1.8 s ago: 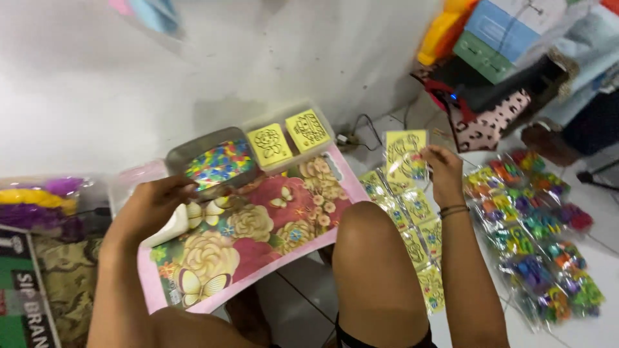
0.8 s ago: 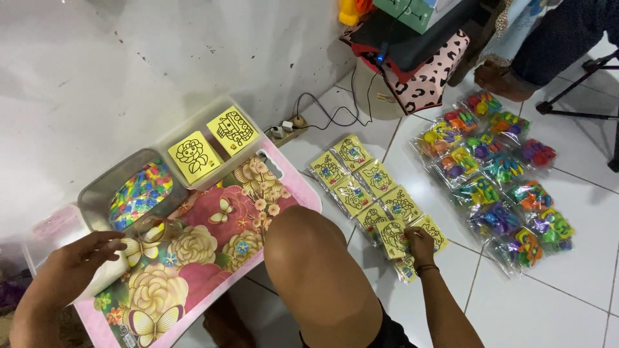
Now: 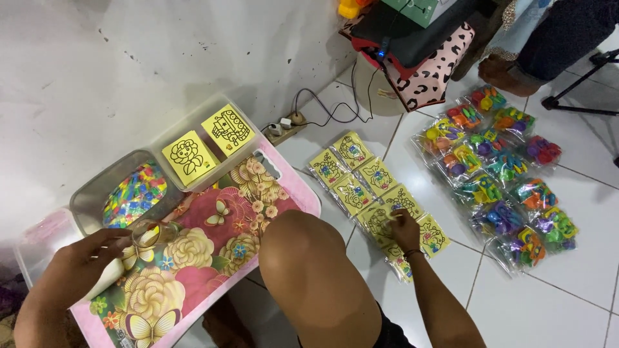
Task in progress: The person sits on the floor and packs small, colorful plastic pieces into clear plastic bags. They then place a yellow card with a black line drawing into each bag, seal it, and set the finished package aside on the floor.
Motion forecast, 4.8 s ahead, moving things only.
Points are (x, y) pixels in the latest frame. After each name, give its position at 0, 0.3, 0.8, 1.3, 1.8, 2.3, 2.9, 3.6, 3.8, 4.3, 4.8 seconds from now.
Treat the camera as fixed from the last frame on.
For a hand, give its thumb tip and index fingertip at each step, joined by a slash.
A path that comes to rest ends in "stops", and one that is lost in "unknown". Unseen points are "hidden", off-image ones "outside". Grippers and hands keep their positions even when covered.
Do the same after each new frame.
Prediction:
left hand: (117, 250)/(123, 239) (122, 245)/(126, 237) (121, 246)/(126, 238) (119, 248)/(124, 236) (119, 243)/(123, 234) (112, 238)/(120, 229) (101, 242)/(106, 232) (108, 258)/(97, 242) (113, 260)/(107, 247) (116, 256)/(116, 249) (79, 233)/(80, 228)
right hand: (389, 223)/(392, 215) (384, 218)/(390, 208) (368, 230)/(365, 217) (371, 227)/(365, 215) (388, 222)/(385, 205) (389, 169)/(385, 164) (162, 206)/(183, 193) (205, 222)/(209, 217) (195, 229)/(199, 221) (205, 230)/(208, 216) (181, 217)/(198, 207)

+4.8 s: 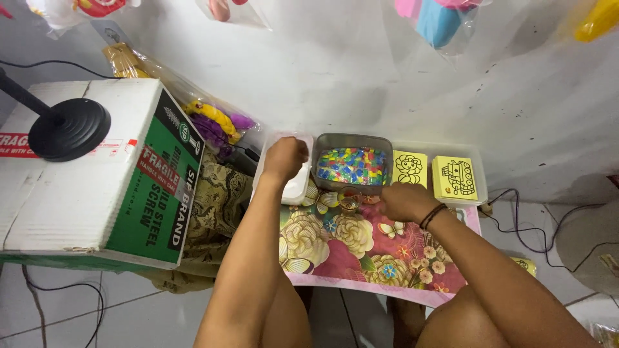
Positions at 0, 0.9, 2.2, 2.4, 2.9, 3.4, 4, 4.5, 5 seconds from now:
clear plastic bag: hidden (366, 162) (365, 163) (354, 156) (350, 153) (351, 157) (350, 157) (345, 156) (345, 157)
left hand: (304, 160)/(306, 157) (368, 156)/(354, 137) (347, 177)/(348, 176) (338, 161)/(337, 160) (327, 159)/(324, 158) (329, 164)/(319, 164) (327, 166)/(319, 165) stops
right hand: (381, 210)/(391, 211) (384, 160)/(382, 159) (372, 168)/(363, 149) (387, 152)/(375, 134) (380, 189)/(369, 179) (372, 197)/(371, 195) (377, 198)/(378, 191) (374, 199)/(376, 194) (375, 191)/(371, 178)

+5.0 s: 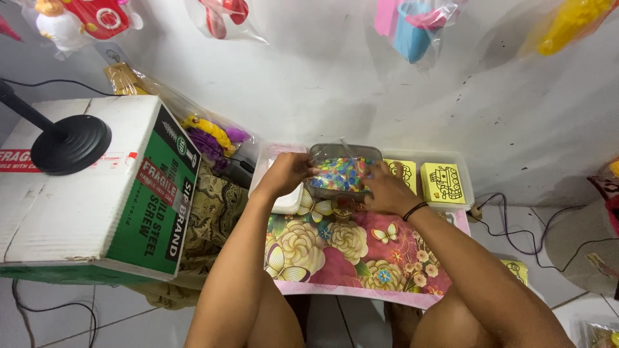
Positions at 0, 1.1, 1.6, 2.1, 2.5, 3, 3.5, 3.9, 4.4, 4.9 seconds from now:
yellow card with tank drawing: (443, 183) (443, 183) (443, 183) (443, 183) (443, 183) (438, 179) (432, 165) (407, 163) (396, 163) (392, 181)
yellow card with flower drawing: (402, 175) (397, 171) (401, 174) (401, 175) (403, 175) (407, 189) stops
left hand: (319, 175)/(310, 174) (317, 176)/(314, 175) (318, 178)/(314, 177) (320, 178)/(317, 178) (324, 178)/(322, 177) (325, 178)/(323, 179) (321, 178)/(319, 179) (315, 179)/(312, 178) (319, 182)/(316, 180) (326, 183)/(324, 181)
right hand: (368, 197)/(364, 186) (411, 175)/(409, 179) (405, 193)/(413, 190) (417, 186)/(413, 169) (414, 176)/(415, 163) (429, 194)/(434, 185) (443, 172)/(441, 165) (429, 168)/(405, 158) (405, 162)/(404, 143) (393, 171)/(388, 155)

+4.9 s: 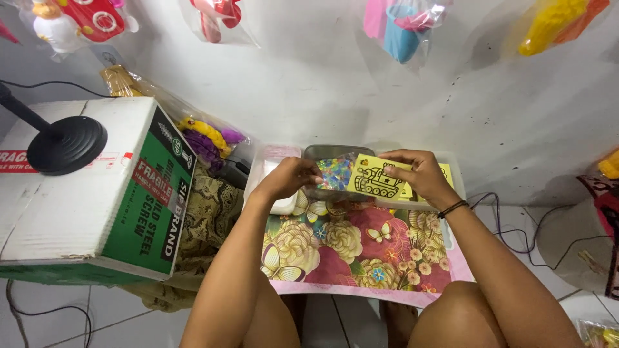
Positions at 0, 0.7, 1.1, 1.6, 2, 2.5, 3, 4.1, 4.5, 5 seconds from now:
clear plastic bag: (339, 173) (358, 188) (361, 188) (356, 172) (348, 179) (346, 189) (337, 184) (320, 182) stops
yellow card with tank drawing: (381, 178) (372, 184) (368, 185) (355, 172) (345, 181) (341, 192) (328, 189) (309, 186) stops
left hand: (320, 183)/(319, 181) (338, 191)/(339, 187) (340, 192)/(341, 191) (335, 182)/(338, 183) (335, 181)/(335, 180) (341, 183)/(339, 183) (329, 179)/(334, 174) (314, 174)/(316, 168) stops
right hand: (386, 171)/(381, 155) (375, 179)/(373, 147) (377, 167)/(369, 145) (377, 166)/(381, 150) (376, 168)/(368, 158) (362, 181)/(357, 170) (362, 179)/(359, 179) (347, 215)/(344, 213) (349, 204)/(346, 205) (353, 209)/(351, 210)

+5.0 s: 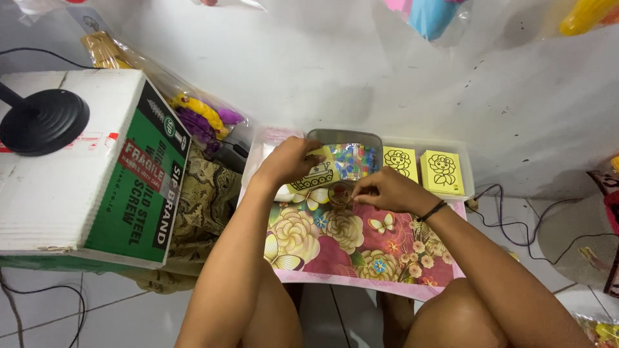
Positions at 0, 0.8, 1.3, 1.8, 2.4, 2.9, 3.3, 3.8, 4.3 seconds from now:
clear plastic bag: (324, 169) (324, 172) (322, 172) (324, 171) (326, 170) (344, 178) (349, 186) (349, 192) (349, 187)
yellow card with tank drawing: (314, 173) (315, 176) (313, 176) (315, 175) (315, 174) (333, 186) (343, 193) stops
left hand: (318, 158)/(320, 151) (319, 162)/(321, 154) (320, 162)/(322, 153) (321, 163)/(323, 155) (319, 163)/(321, 154) (339, 173)/(342, 169) (349, 177)/(349, 175) stops
right hand: (359, 199)/(356, 200) (342, 232)/(348, 231) (342, 237)/(348, 231) (339, 236)/(349, 232) (378, 191)/(373, 190) (388, 168)/(382, 161) (378, 187)/(371, 181) (372, 199)/(365, 191) (371, 194)/(370, 181)

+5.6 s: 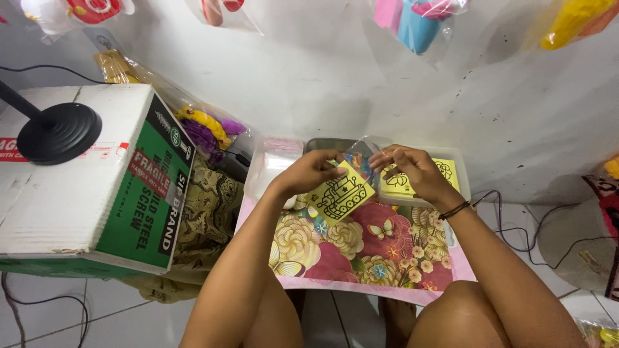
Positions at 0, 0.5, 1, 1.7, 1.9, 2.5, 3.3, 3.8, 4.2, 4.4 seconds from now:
clear plastic bag: (348, 182) (347, 177) (346, 174) (328, 144) (328, 154) (326, 165) (337, 175) (340, 185) (342, 187) (344, 189)
yellow card with tank drawing: (340, 192) (343, 186) (341, 184) (324, 158) (321, 163) (317, 173) (323, 182) (330, 193) (330, 195) (334, 197)
pinch of small colorful plastic pieces: hidden hidden hidden hidden hidden hidden (371, 160) (358, 172) (360, 174) (355, 179)
left hand: (342, 172)/(346, 170) (341, 163)/(342, 156) (340, 161)/(341, 156) (322, 149)/(319, 132) (320, 158)/(316, 138) (321, 168)/(323, 147) (325, 178)/(331, 159) (336, 181)/(334, 171) (336, 181)/(333, 172) (343, 183)/(340, 178)
right hand: (393, 148)/(379, 166) (378, 171)/(371, 159) (376, 165)/(372, 170) (379, 171)/(374, 150) (364, 186)/(367, 181) (355, 181)/(367, 194) (389, 161)/(381, 151) (381, 168)/(376, 140) (382, 168)/(379, 134) (375, 175)/(370, 142)

